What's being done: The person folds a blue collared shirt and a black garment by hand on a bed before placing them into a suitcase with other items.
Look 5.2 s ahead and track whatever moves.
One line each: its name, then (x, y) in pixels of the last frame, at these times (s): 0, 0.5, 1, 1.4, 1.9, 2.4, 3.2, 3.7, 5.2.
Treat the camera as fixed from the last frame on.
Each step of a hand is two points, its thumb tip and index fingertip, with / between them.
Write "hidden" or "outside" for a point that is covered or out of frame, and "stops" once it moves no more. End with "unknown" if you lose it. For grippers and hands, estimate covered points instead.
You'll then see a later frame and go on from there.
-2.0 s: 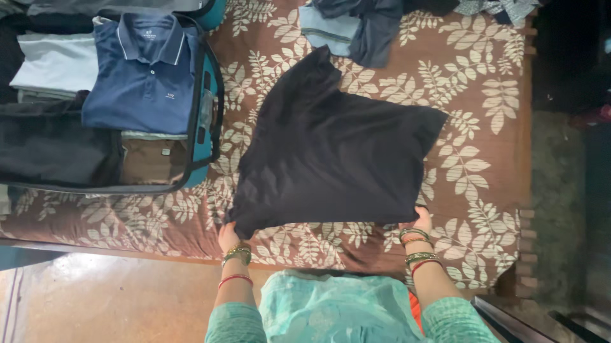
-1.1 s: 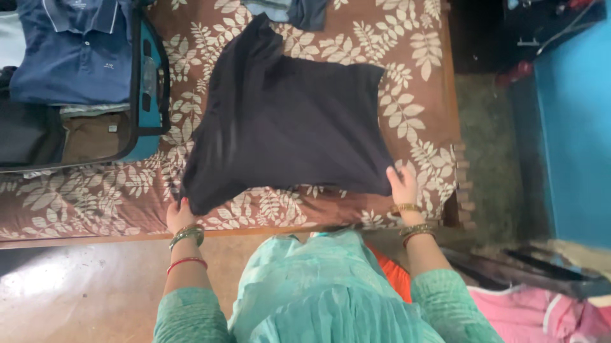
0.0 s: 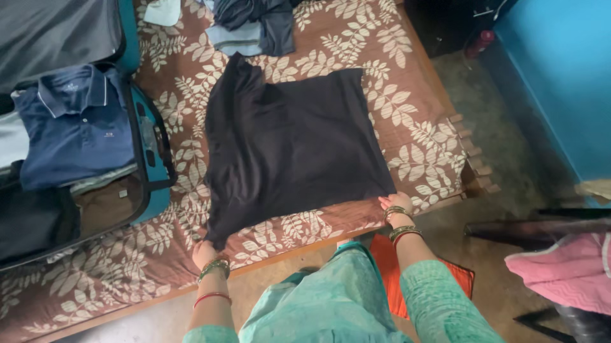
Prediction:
black T-shirt: (291, 145) (286, 161) (249, 157) (269, 127) outside (256, 99) (275, 159) (263, 138) (273, 149)
left hand: (211, 235)/(211, 232) (211, 225)/(216, 230) (82, 199)/(108, 184) (119, 76)/(131, 97) outside (221, 179)/(214, 180) (224, 271)/(222, 281) (182, 188)/(190, 189) (201, 228)/(200, 228)
right hand: (389, 188)/(389, 185) (401, 195)/(400, 191) (448, 134)/(452, 134) (390, 30)/(391, 30) outside (376, 98)/(385, 96) (388, 192)/(388, 192) (362, 138)/(363, 139) (369, 155)/(371, 156)

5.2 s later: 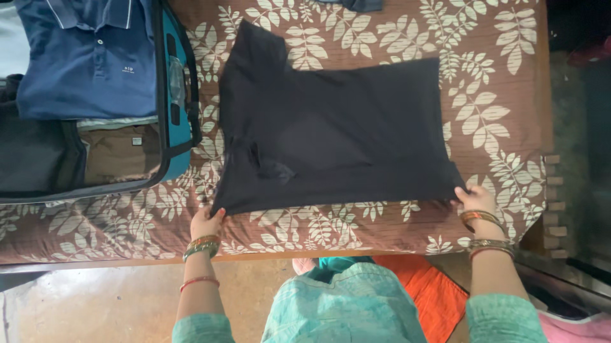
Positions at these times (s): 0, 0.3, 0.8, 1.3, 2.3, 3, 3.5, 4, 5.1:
black T-shirt: (332, 135) (335, 152) (335, 149) (338, 135) (328, 145) (332, 169) stops
left hand: (223, 209)/(221, 206) (232, 226)/(221, 220) (289, 194)/(291, 171) (277, 102)/(275, 87) (243, 104)/(237, 98) (274, 193)/(250, 185) (224, 126)/(209, 128) (224, 135)/(224, 126) (303, 151)/(303, 127)
right hand: (455, 182)/(456, 182) (451, 209)/(456, 205) (363, 205)/(363, 192) (415, 112)/(413, 103) (418, 101)/(425, 96) (414, 135)/(421, 125) (296, 180)/(289, 160) (273, 197)/(262, 173) (437, 126)/(437, 136)

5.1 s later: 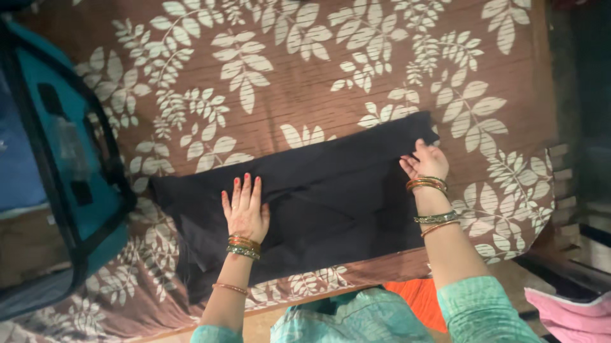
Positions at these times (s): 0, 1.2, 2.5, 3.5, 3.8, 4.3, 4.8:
black T-shirt: (305, 210) (322, 202) (256, 207) (247, 216) (354, 183) (365, 148) (340, 161)
left hand: (265, 206)/(257, 178) (387, 149)/(388, 137) (181, 177)/(167, 163) (303, 139)/(299, 135) (329, 66)/(335, 56) (259, 151)/(263, 139) (255, 177)/(251, 172)
right hand: (421, 139)/(421, 148) (453, 173)/(458, 183) (198, 292)/(203, 267) (318, 246)/(326, 242) (458, 232)/(467, 228) (389, 250)/(391, 244) (367, 238)/(377, 227)

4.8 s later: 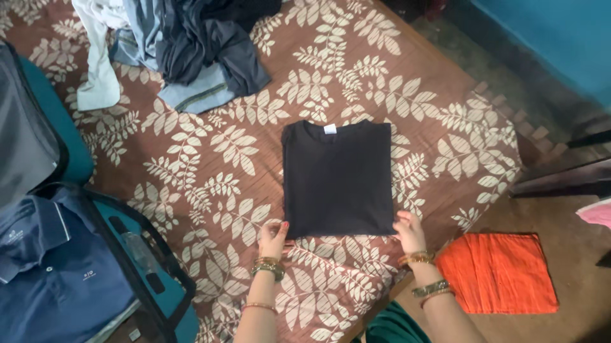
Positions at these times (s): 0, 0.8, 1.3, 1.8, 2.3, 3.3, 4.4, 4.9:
black T-shirt: (338, 181) (340, 240) outside outside outside (64, 283) (52, 294) (52, 294)
left hand: (287, 224)/(283, 225) (286, 291)/(287, 282) outside outside outside outside outside outside
right hand: (391, 221)/(394, 210) (394, 299)/(395, 304) outside outside outside (99, 296)/(115, 285) outside outside

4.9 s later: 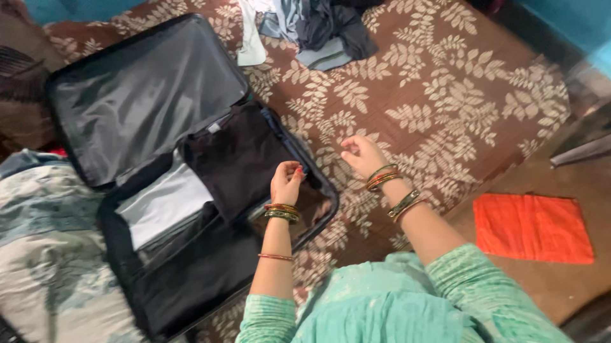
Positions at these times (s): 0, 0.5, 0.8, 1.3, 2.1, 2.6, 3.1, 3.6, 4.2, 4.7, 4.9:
dark slate-grey garment: (329, 24) (329, 24) (329, 24) (329, 24) (328, 4) (350, 82) (364, 140) (359, 150) (390, 147) (409, 126) (412, 120)
left hand: (299, 169)/(297, 166) (361, 114)/(356, 114) (366, 105)/(360, 104) (371, 63)/(373, 59) (362, 96)/(367, 95) (362, 101)/(362, 87) (373, 140)/(376, 144) (374, 131)/(366, 124) (372, 124)/(374, 141) (377, 128)/(361, 104) (401, 134)/(393, 96)
right hand: (344, 157)/(345, 148) (389, 93)/(388, 88) (394, 95)/(391, 77) (404, 104)/(394, 85) (361, 57)/(355, 60) (410, 134)/(396, 139) (403, 107)/(396, 103) (407, 121)/(393, 138) (433, 96)/(417, 98) (454, 74)/(435, 68) (466, 61)/(448, 52)

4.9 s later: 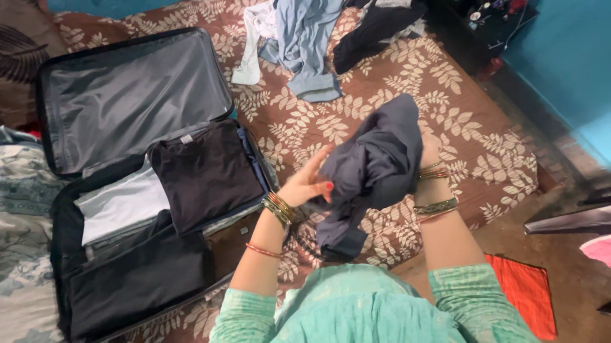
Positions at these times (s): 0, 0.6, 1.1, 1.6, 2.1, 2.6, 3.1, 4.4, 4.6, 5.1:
dark slate-grey garment: (368, 170) (363, 170) (336, 198) (342, 197) (357, 198) (348, 199) (367, 191) (351, 213) (367, 217) (379, 185)
left hand: (327, 186)/(328, 149) (331, 173)/(328, 140) (328, 157)/(331, 133) (322, 159)/(315, 132) (324, 172)/(327, 167) (324, 148)/(342, 150) (374, 168)/(375, 141) (382, 230)/(384, 227) (357, 182)/(358, 174) (389, 157)/(396, 143)
right hand: (406, 127)/(392, 116) (394, 129)/(387, 112) (337, 185)/(344, 141) (355, 156)/(352, 157) (391, 137)/(380, 149) (364, 189)/(348, 190) (351, 174)/(337, 168) (324, 191)/(312, 184) (327, 192)/(316, 186) (363, 176)/(350, 171)

